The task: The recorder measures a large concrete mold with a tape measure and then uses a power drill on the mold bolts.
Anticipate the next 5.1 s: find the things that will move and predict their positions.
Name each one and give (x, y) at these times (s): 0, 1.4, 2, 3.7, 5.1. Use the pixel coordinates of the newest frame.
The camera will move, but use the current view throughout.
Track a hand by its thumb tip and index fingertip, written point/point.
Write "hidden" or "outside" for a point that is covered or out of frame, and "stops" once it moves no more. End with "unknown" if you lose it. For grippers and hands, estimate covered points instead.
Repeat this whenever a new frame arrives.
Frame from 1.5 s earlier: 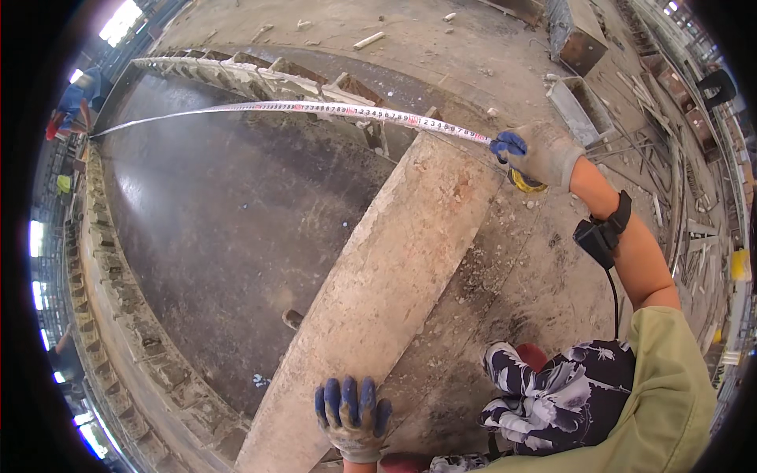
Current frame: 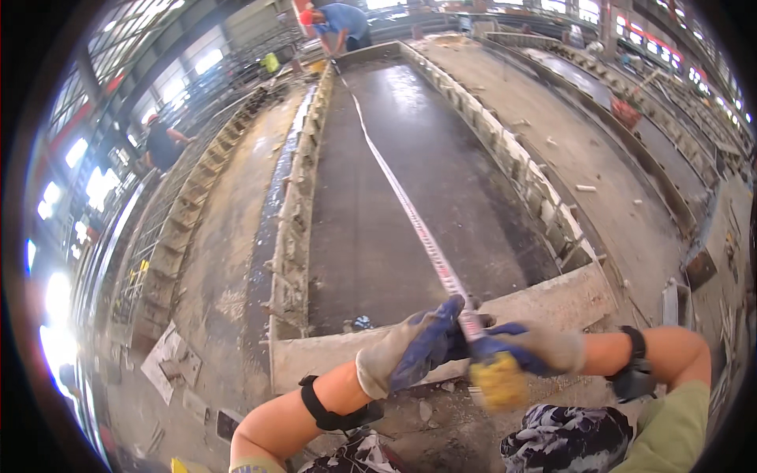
yellow tape measure: (498, 378) (266, 414) (273, 403) stops
left hand: (441, 317)/(467, 304) (258, 383)/(257, 379) (265, 374)/(263, 369) (271, 365)/(271, 364) (271, 366)/(271, 367)
right hand: (487, 340)/(473, 351) (388, 384)/(371, 357) (392, 379)/(371, 356) unknown

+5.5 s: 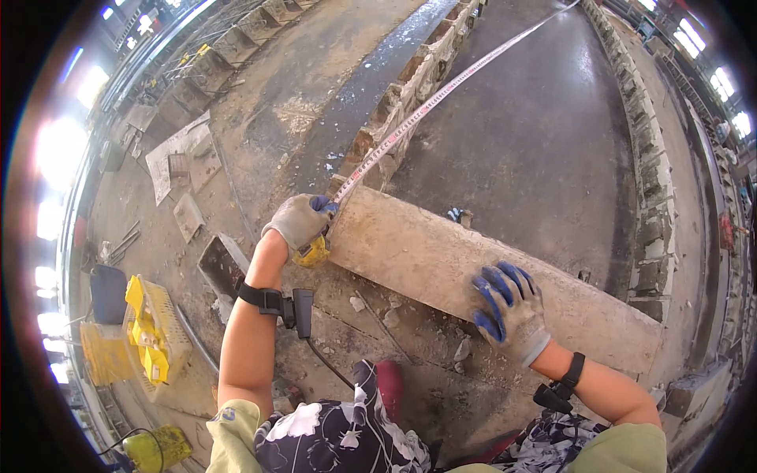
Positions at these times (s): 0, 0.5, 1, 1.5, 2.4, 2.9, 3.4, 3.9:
yellow tape measure: (311, 251) (313, 251) (341, 272) (527, 393) (526, 384) (530, 384) (528, 371) (523, 369)
left hand: (329, 212)/(327, 211) (330, 209)/(327, 211) (362, 221)/(369, 223) (569, 365)/(575, 389) (555, 343)/(568, 371) (560, 347)/(571, 374) (552, 335)/(570, 359) (546, 333)/(566, 355)

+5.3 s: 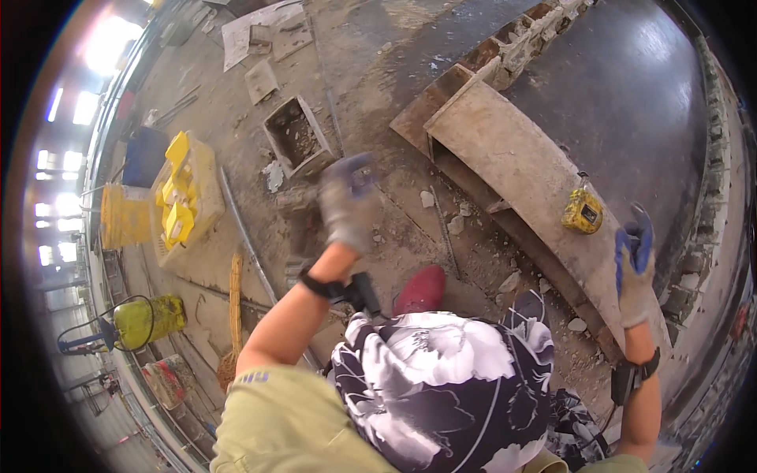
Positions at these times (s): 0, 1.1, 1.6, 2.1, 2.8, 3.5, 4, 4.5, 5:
grey cordless impact wrench: (305, 225) (384, 158) hidden outside (362, 107) (367, 110) (369, 115) (354, 126) (354, 127)
slim steel hand wrench: (445, 231) (445, 231) (445, 231) (445, 231) (445, 231) (445, 231) (445, 231) (457, 235) (455, 213)
steel wrench socket: hidden (335, 83) hidden outside (435, 115) (429, 130) (432, 134) (423, 120) (427, 127)
left hand: (387, 190)/(376, 168) (377, 139)/(410, 130) unknown
right hand: (618, 237)/(632, 212) (609, 247)/(625, 218) (602, 224)/(617, 198) (575, 203)/(591, 168) (520, 189)/(531, 148) (520, 192)/(538, 158) (464, 262)/(469, 239) (459, 273)/(471, 258) (451, 235)/(451, 230)

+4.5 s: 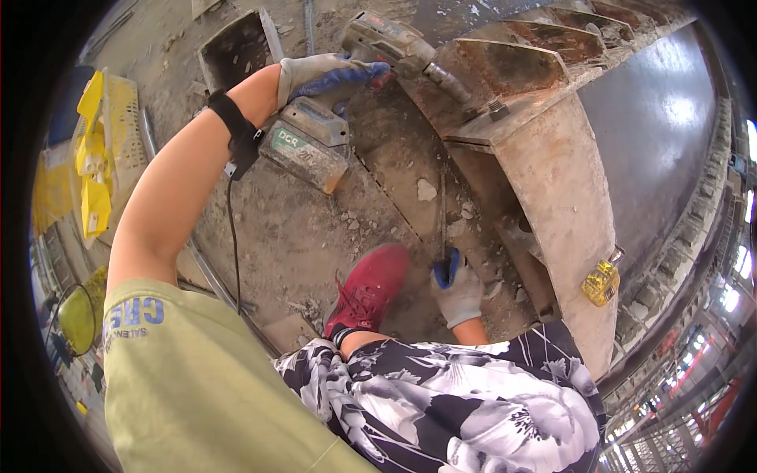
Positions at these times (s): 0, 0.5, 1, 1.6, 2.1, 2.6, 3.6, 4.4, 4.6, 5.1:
grey cordless impact wrench: (355, 80) (360, 80) (370, 77) (375, 74) (373, 70) (376, 65) (378, 76) (340, 94) (336, 79) hidden
slim steel hand wrench: (442, 225) (453, 209) (431, 174) (438, 167) (438, 167) (440, 166) (460, 180) (460, 205) (453, 200) hidden
steel wrench socket: (451, 85) (456, 98) (462, 100) (460, 98) (462, 103) (461, 101) (464, 104) (424, 59) (448, 15) (597, 316)
left hand: (379, 70)/(383, 78) (393, 73)/(391, 88) (397, 72)/(396, 77) (401, 90)/(365, 77) (412, 78)/(366, 69) (414, 78)/(374, 63) (389, 98)/(408, 79) (363, 89)/(360, 102) (352, 61)/(361, 78) (687, 386)/(712, 372)
right hand: (438, 270)/(453, 254) (445, 239)/(442, 226) (425, 176)/(427, 169) (425, 164)/(428, 161) (425, 161)/(428, 161) (425, 160)/(428, 161) (445, 181)/(447, 177) (441, 254)/(456, 250) (452, 264)/(466, 247) (687, 404)/(718, 379)

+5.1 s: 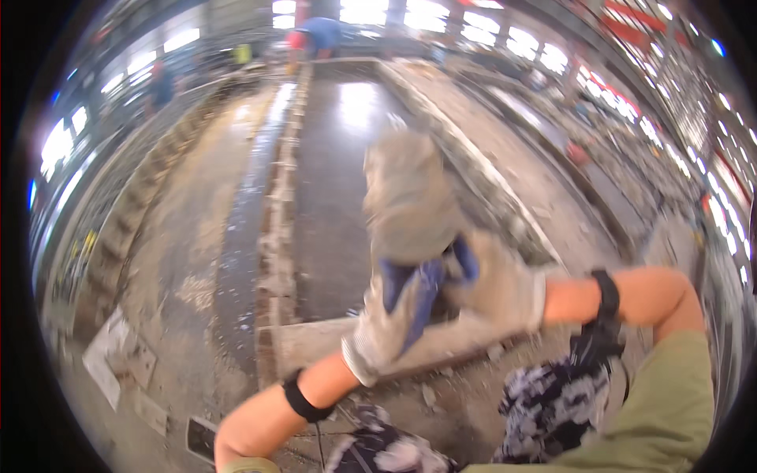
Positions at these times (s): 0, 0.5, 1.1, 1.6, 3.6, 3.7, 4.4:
grey cordless impact wrench: (410, 219) (608, 307) (575, 338) (584, 340) (568, 348) stops
steel wrench socket: (435, 334) (583, 274) (561, 309) (559, 306) (569, 306) (569, 306) (570, 349)
left hand: (422, 292)/(417, 254) (573, 293)/(570, 289) (544, 319)/(553, 298) (535, 381)/(536, 373) (545, 378)/(539, 377) (546, 377)/(540, 375) (551, 360)/(548, 356)
right hand: (431, 292)/(421, 241) (604, 308)/(600, 303) (576, 330)/(572, 332) (587, 329)/(580, 329) (565, 312)/(573, 308) (564, 312)/(572, 309) (576, 352)/(577, 344)

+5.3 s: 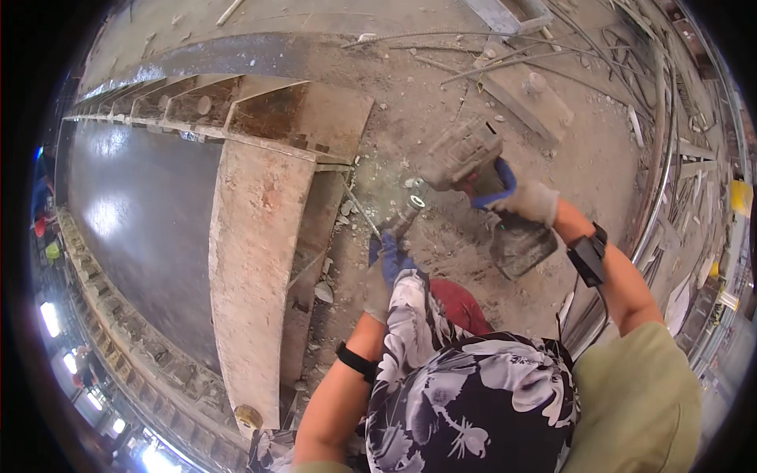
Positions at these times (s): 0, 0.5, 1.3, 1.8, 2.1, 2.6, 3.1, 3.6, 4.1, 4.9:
grey cordless impact wrench: (487, 183) (492, 195) (429, 97) (396, 90) (381, 93) (379, 89) (381, 86) (379, 85) (377, 90) (380, 81)
slim steel hand wrench: (365, 215) (358, 215) (350, 216) (347, 206) (352, 195) (354, 171) (340, 174) (342, 169) hidden hidden
steel wrench socket: (408, 213) (404, 213) (343, 124) (325, 129) stops
left hand: (394, 238)/(405, 248) (383, 239)/(390, 232) (358, 244)/(360, 231) (354, 208)/(360, 198) (358, 198)/(368, 195) (367, 164)/(373, 169) (364, 163)/(355, 177) (367, 160)/(358, 171) stops
right hand: (480, 203)/(473, 177) (489, 220)/(482, 186) (423, 117)/(414, 94) (387, 100)/(393, 87) (374, 102)/(396, 82) stops

